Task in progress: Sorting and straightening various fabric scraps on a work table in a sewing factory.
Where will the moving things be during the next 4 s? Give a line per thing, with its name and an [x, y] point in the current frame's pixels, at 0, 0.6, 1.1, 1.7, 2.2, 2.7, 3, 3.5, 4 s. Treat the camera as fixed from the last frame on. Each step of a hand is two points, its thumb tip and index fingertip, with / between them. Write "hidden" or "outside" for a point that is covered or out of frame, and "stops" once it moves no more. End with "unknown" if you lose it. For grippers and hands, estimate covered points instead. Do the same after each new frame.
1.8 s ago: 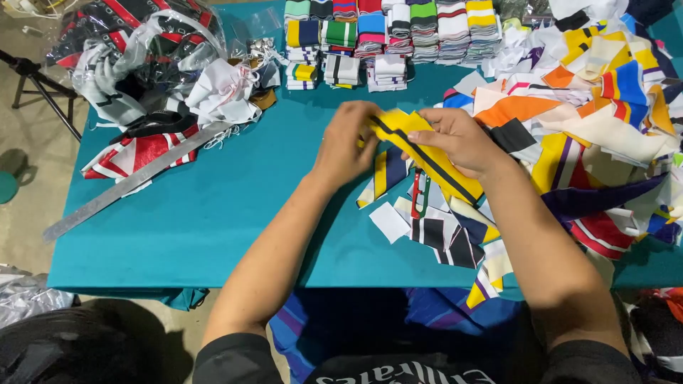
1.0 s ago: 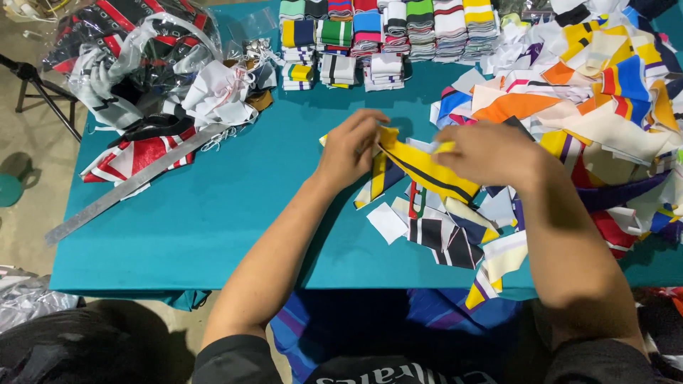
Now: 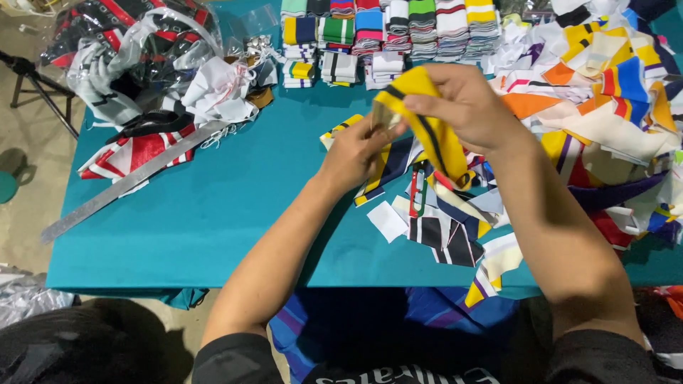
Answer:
yellow fabric strip with black stripe: [425, 119] [390, 133] [386, 125] [360, 131] [389, 131] [400, 122] [379, 130] [341, 116] [358, 120]
navy, yellow and cream fabric strip: [392, 165] [392, 165] [392, 165] [392, 165] [392, 165] [392, 165] [392, 165] [418, 189] [423, 192]
left hand: [377, 132]/[400, 134] [373, 111]/[370, 139] [373, 124]/[378, 135] [314, 100]/[323, 103] [354, 108]/[333, 116] [406, 148]/[382, 161] [405, 139]/[384, 170] [332, 103]/[339, 130] [348, 104]/[357, 140]
right hand: [402, 101]/[393, 96] [381, 142]/[370, 120] [379, 143]/[387, 151] [373, 138]/[371, 153] [411, 108]/[401, 118] [409, 109]/[396, 119] [383, 132]/[373, 143] [396, 179]/[392, 160] [381, 116]/[377, 93]

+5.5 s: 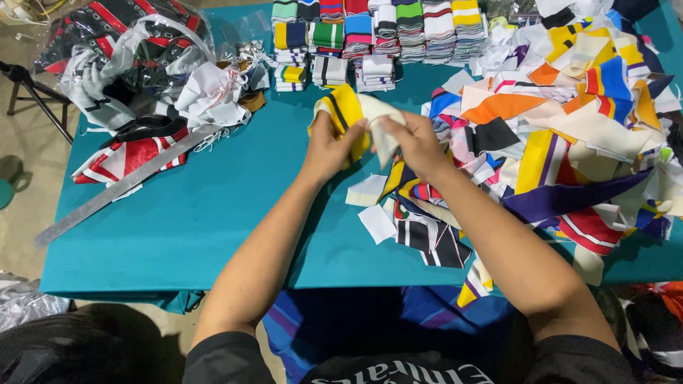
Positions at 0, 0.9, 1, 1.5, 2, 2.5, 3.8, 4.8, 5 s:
yellow fabric strip with black stripe: [352, 119] [359, 127] [359, 126] [362, 126] [360, 122] [361, 125] [363, 136] [362, 133] [363, 140]
left hand: [359, 122]/[345, 124] [365, 122]/[362, 115] [365, 118]/[361, 111] [373, 126]/[364, 116] [371, 126]/[360, 117] [373, 129]/[361, 119] [343, 104]/[332, 104] [374, 127]/[377, 132] [381, 133]/[382, 139]
right hand: [376, 115]/[373, 134] [378, 119]/[376, 124] [378, 122]/[376, 125] [382, 129]/[372, 125] [382, 117]/[369, 120] [382, 119]/[367, 113] [371, 133]/[362, 141] [382, 136]/[374, 117] [386, 142]/[377, 138]

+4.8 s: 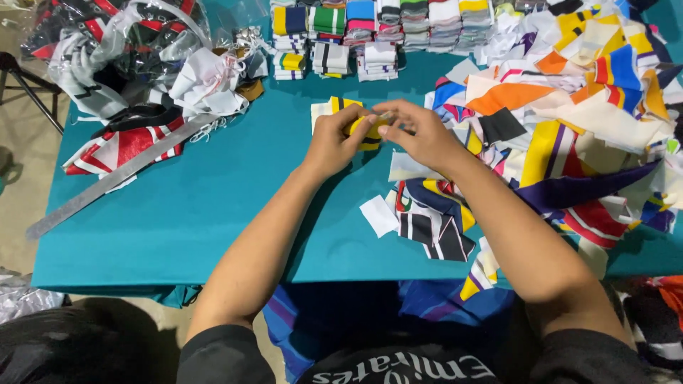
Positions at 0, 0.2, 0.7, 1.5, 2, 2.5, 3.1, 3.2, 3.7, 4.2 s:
yellow fabric strip with black stripe: [361, 125] [362, 131] [352, 130] [363, 111] [364, 108] [363, 111] [361, 110] [362, 112] [378, 112] [365, 127]
left hand: [373, 119]/[376, 123] [380, 125]/[381, 131] [326, 56]/[334, 37] [424, 161]/[421, 138] [417, 158]/[420, 124] [410, 148]/[416, 125] [432, 172]/[426, 147] [430, 175]/[427, 142] [417, 154]/[412, 150] [392, 136]/[398, 135]
right hand: [381, 128]/[373, 108] [385, 134]/[376, 130] [390, 128]/[379, 128] [387, 125]/[391, 113] [377, 142]/[379, 135] [382, 122]/[394, 126] [381, 145]/[378, 112] [379, 144]/[374, 112] [398, 99]/[399, 118] [462, 129]/[450, 83]

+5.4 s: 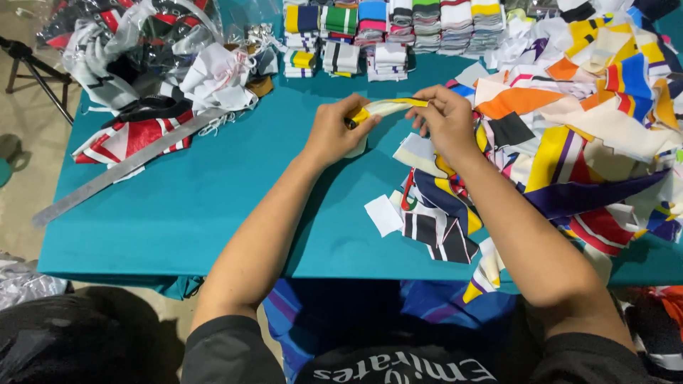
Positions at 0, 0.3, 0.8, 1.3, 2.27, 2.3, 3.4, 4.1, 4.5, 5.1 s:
yellow fabric strip with black stripe: [376, 110] [376, 118] [383, 105] [362, 115] [380, 115] [380, 115] [385, 105] stops
left hand: [377, 116]/[373, 109] [380, 125]/[378, 114] [361, 101]/[360, 99] [312, 70]/[316, 86] [370, 106]/[358, 112] [370, 105]/[358, 114] [391, 118]/[401, 84] [383, 114]/[386, 89] [384, 115]/[379, 87] [399, 112]/[386, 70]
right hand: [419, 104]/[411, 101] [404, 113]/[399, 108] [457, 79]/[452, 75] [433, 83]/[431, 86] [414, 102]/[410, 99] [414, 101]/[410, 99] [405, 102]/[404, 99] [406, 110]/[407, 100] [401, 110]/[399, 101] [392, 114]/[390, 110]

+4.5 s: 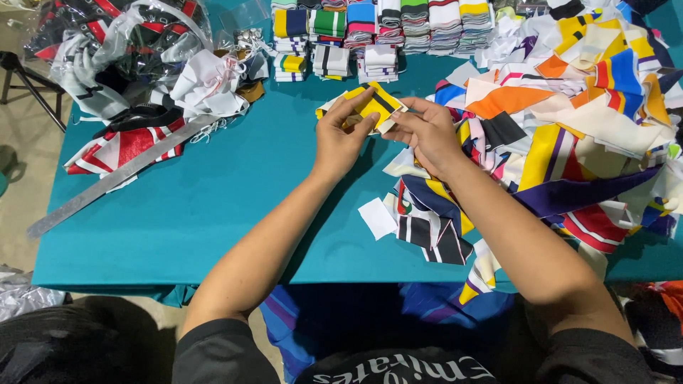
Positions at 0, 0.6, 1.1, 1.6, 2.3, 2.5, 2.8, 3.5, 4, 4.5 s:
yellow fabric strip with black stripe: [375, 108] [375, 110] [360, 102] [369, 85] [381, 110] [382, 109] [389, 90] [391, 84] [372, 108] [360, 86]
left hand: [376, 118]/[370, 90] [389, 114]/[376, 72] [330, 87]/[314, 55] [327, 104]/[309, 55] [352, 117]/[362, 84] [349, 116]/[354, 100] [340, 97]/[341, 89] [316, 87]/[316, 83] [293, 116]/[273, 125] [256, 95]/[253, 79]
right hand: [392, 112]/[391, 103] [384, 116]/[382, 112] [390, 116]/[391, 109] [426, 80]/[427, 73] [419, 97]/[420, 95] [420, 96]/[421, 93] [445, 76]/[447, 74] [466, 63]/[464, 73] [451, 70]/[450, 70] [455, 70]/[455, 66]

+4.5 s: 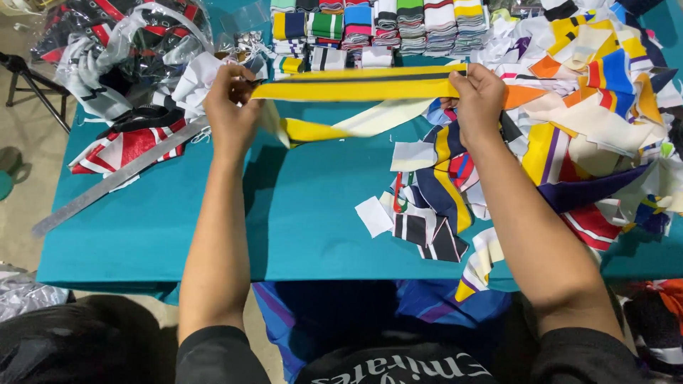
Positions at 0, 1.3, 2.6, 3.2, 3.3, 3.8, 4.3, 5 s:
yellow fabric strip with black stripe: [357, 89] [380, 88] [369, 79] [366, 80] [365, 79] [362, 79] [359, 77] [355, 81]
left hand: [256, 97]/[253, 82] [266, 115]/[290, 106] [247, 92]/[257, 83] [245, 103]/[257, 101] [245, 105]/[254, 102] [244, 96]/[256, 94] [238, 105]/[250, 92] [254, 79]/[257, 92]
right hand: [451, 72]/[451, 68] [479, 70]/[480, 63] [479, 68]/[478, 74] [476, 70]/[481, 63] [476, 70]/[479, 63] [474, 72]/[479, 63] [470, 74]/[472, 66] [461, 80]/[459, 84]

